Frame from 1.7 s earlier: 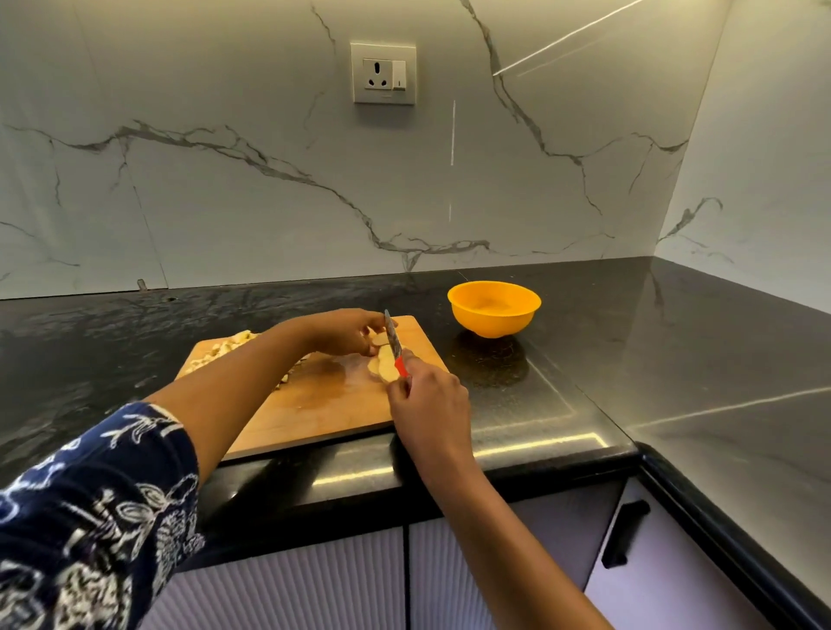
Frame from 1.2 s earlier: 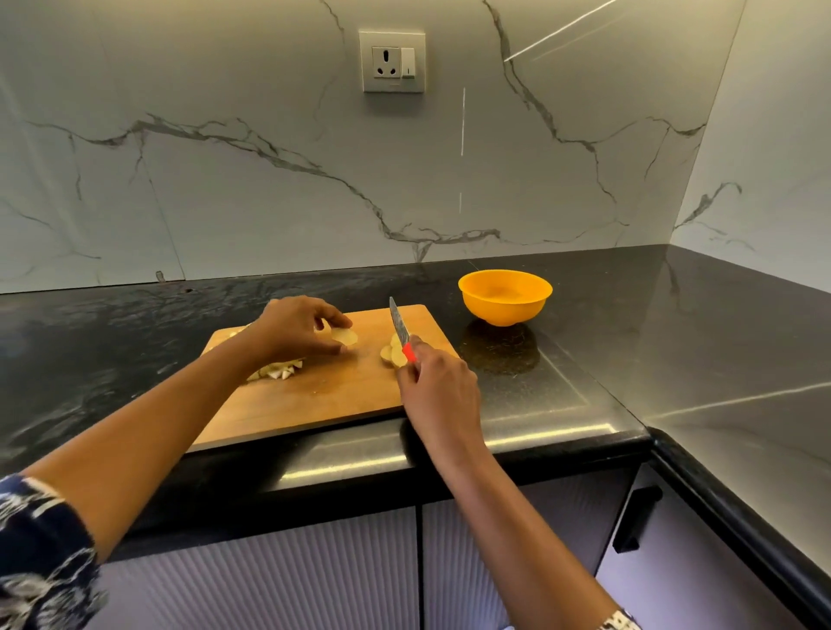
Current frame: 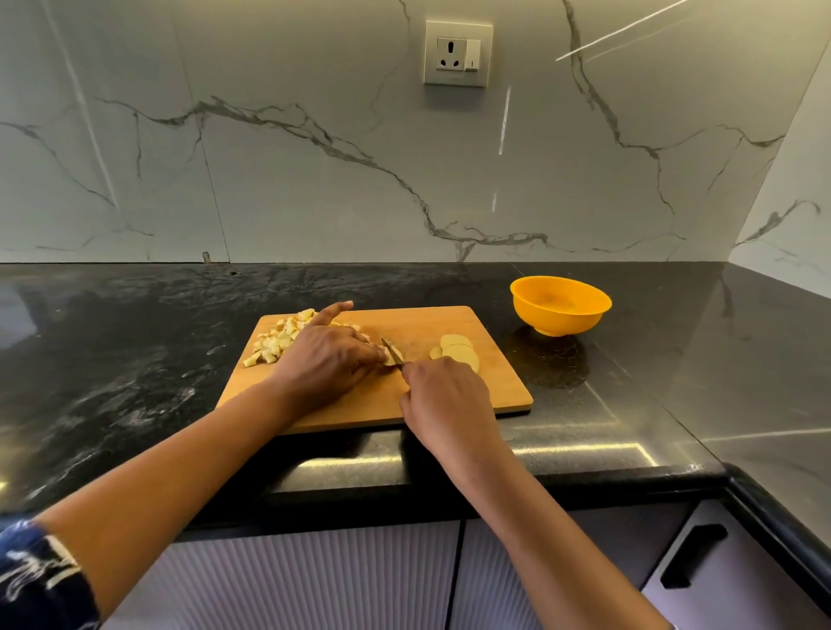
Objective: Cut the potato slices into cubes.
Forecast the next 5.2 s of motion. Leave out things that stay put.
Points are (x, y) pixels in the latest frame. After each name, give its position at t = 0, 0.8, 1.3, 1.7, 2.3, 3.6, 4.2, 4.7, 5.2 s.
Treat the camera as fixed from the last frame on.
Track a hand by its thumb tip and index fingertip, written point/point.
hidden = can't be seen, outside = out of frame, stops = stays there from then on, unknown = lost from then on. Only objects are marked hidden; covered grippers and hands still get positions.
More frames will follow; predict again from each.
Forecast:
red-handled knife: (400, 364) (402, 375) (396, 374) (424, 398) (453, 327) (462, 328) (449, 335) stops
oval potato slice: hidden hidden hidden hidden hidden (406, 344) (387, 372) (387, 374) (380, 372)
left hand: (376, 367)/(386, 360) (373, 367)/(390, 354) (371, 367)/(387, 353) (366, 360)/(372, 339) (380, 353)/(394, 339) (407, 346)/(405, 334) (372, 372)/(386, 359) (392, 375)/(388, 355) (377, 359)/(376, 358)
right hand: (404, 376)/(401, 368) (398, 379)/(393, 351) (403, 395)/(398, 395) (423, 401)/(413, 381) (460, 339)/(460, 302) (466, 342)/(474, 307) (454, 346)/(461, 310) stops

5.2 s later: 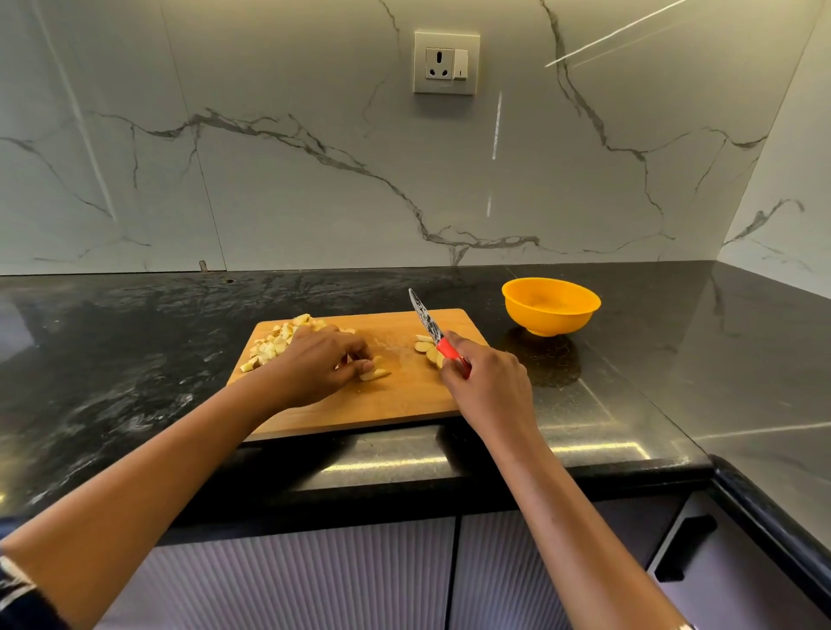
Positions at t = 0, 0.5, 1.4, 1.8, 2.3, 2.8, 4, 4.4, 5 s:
red-handled knife: (438, 338) (415, 370) (401, 385) (395, 385) (369, 386) (373, 398) (423, 363) (421, 375) (423, 393)
oval potato slice: (375, 374) (371, 373) (356, 372) (354, 377) (352, 378) (349, 378) (344, 357) hidden hidden
left hand: (372, 362)/(371, 361) (369, 368)/(369, 361) (351, 375)/(350, 364) (347, 377)/(347, 364) (357, 375)/(354, 366) (343, 378)/(344, 366) (366, 359)/(368, 338) (391, 357)/(383, 352) (386, 358)/(380, 352)
right hand: (442, 350)/(448, 314) (420, 381)/(415, 344) (402, 390)/(398, 351) (391, 389)/(392, 349) (373, 394)/(366, 373) (369, 402)/(361, 359) (430, 372)/(428, 333) (426, 382)/(419, 345) (425, 397)/(414, 373)

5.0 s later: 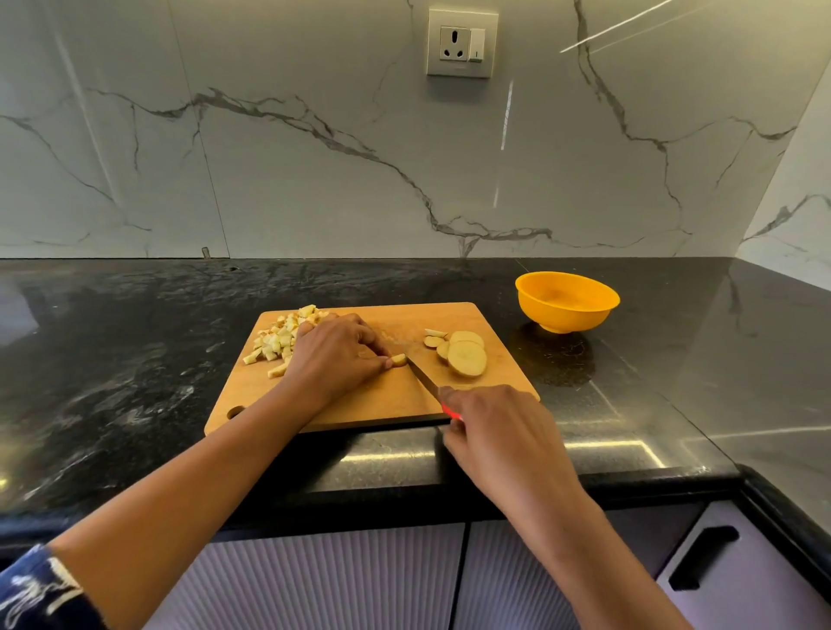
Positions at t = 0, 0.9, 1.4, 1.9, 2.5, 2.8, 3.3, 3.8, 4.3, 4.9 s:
red-handled knife: (435, 391) (412, 379) (447, 390) (472, 367) (491, 328) (490, 331) (490, 332) (481, 336) (446, 372) (417, 377)
narrow potato sliver: (436, 333) (436, 333) (436, 333) (436, 333) (438, 331) (441, 332) (440, 330) (411, 339) (401, 359) (399, 359)
left hand: (396, 353)/(389, 346) (356, 329)/(362, 315) (373, 342)/(380, 336) (362, 341)/(362, 336) (429, 329)/(432, 327) (431, 333)/(443, 327) (437, 331)/(438, 324) (408, 336)/(402, 334) (397, 360)/(391, 349) (397, 354)/(389, 346)
right hand: (438, 396)/(425, 370) (438, 438)/(422, 392) (473, 399)/(441, 357) (493, 388)/(469, 341) (500, 349)/(494, 312) (499, 351)/(496, 312) (498, 353)/(498, 312) (488, 354)/(487, 313) (455, 377)/(443, 332) (421, 388)/(410, 353)

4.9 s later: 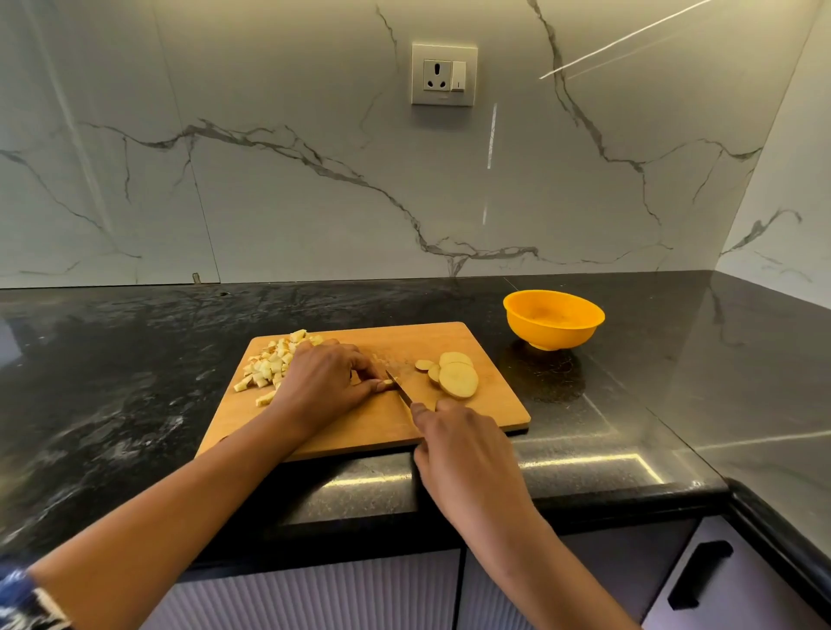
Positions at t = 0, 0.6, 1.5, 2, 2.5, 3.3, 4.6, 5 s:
red-handled knife: (408, 401) (397, 399) (452, 374) (450, 374) (468, 368) (447, 377) (427, 413) (416, 402)
small round potato slice: (423, 365) (423, 365) (423, 365) (423, 365) (423, 365) (387, 379) stops
left hand: (387, 378)/(380, 369) (386, 377)/(379, 370) (397, 368)/(393, 356) (353, 398)/(359, 368) (415, 365)/(406, 355) (396, 385)/(396, 364) (371, 394)/(396, 378) (373, 396)/(396, 378)
right hand: (411, 413)/(400, 377) (397, 418)/(389, 384) (458, 393)/(450, 349) (458, 393)/(451, 351) (470, 389)/(470, 345) (450, 397)/(444, 351) (426, 412)/(411, 376) (412, 402)/(401, 360)

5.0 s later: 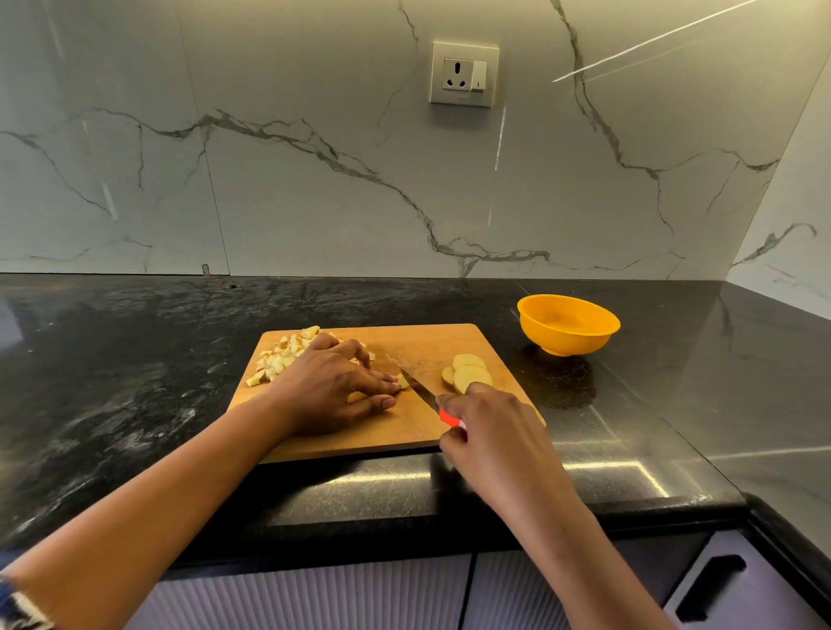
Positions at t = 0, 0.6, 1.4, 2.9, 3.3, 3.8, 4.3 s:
red-handled knife: (434, 404) (431, 407) (419, 399) (443, 380) (445, 382) (426, 409) (426, 405)
small round potato slice: (400, 382) (400, 382) (390, 381) (393, 376) (388, 384) (384, 382) (386, 373)
left hand: (391, 396)/(410, 378) (392, 395)/(410, 377) (394, 394)/(410, 379) (398, 374)/(400, 360) (391, 372)/(401, 366) (378, 370)/(380, 355) (379, 372)/(374, 361)
right hand: (430, 404)/(419, 361) (428, 418)/(418, 395) (417, 405)/(407, 361) (450, 392)/(446, 350) (449, 396)/(445, 352) (428, 416)/(421, 370) (423, 403)/(419, 370)

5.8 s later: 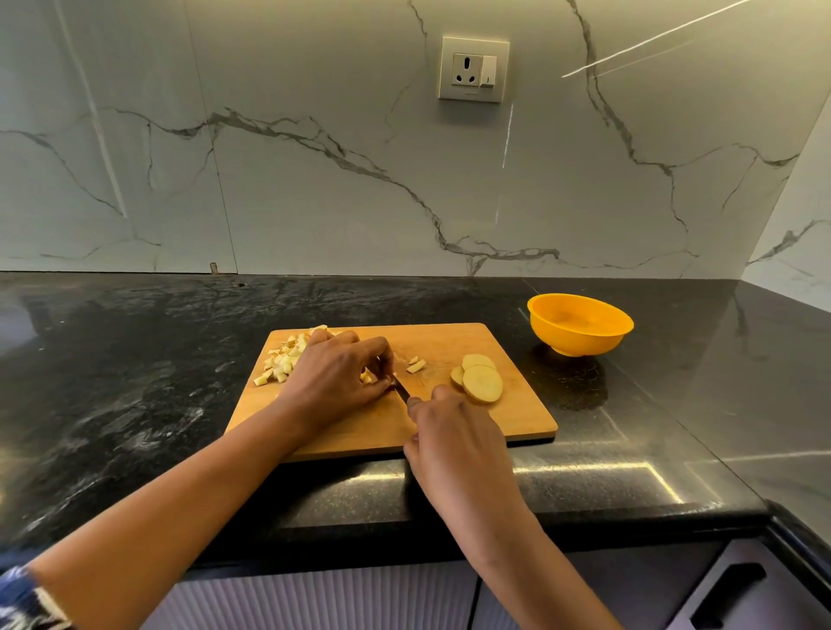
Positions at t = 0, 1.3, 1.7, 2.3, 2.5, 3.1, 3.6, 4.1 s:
red-handled knife: (405, 395) (430, 383) (442, 381) (457, 376) stops
left hand: (394, 375)/(391, 360) (383, 377)/(399, 349) (365, 341)/(366, 332) (413, 399)/(418, 389) (392, 384)/(381, 381) (374, 351)/(369, 341) (426, 350)/(425, 344) (420, 363)/(418, 343)
right hand: (403, 408)/(396, 388) (441, 451)/(426, 397) (453, 428)/(439, 379) (465, 403)/(455, 357) stops

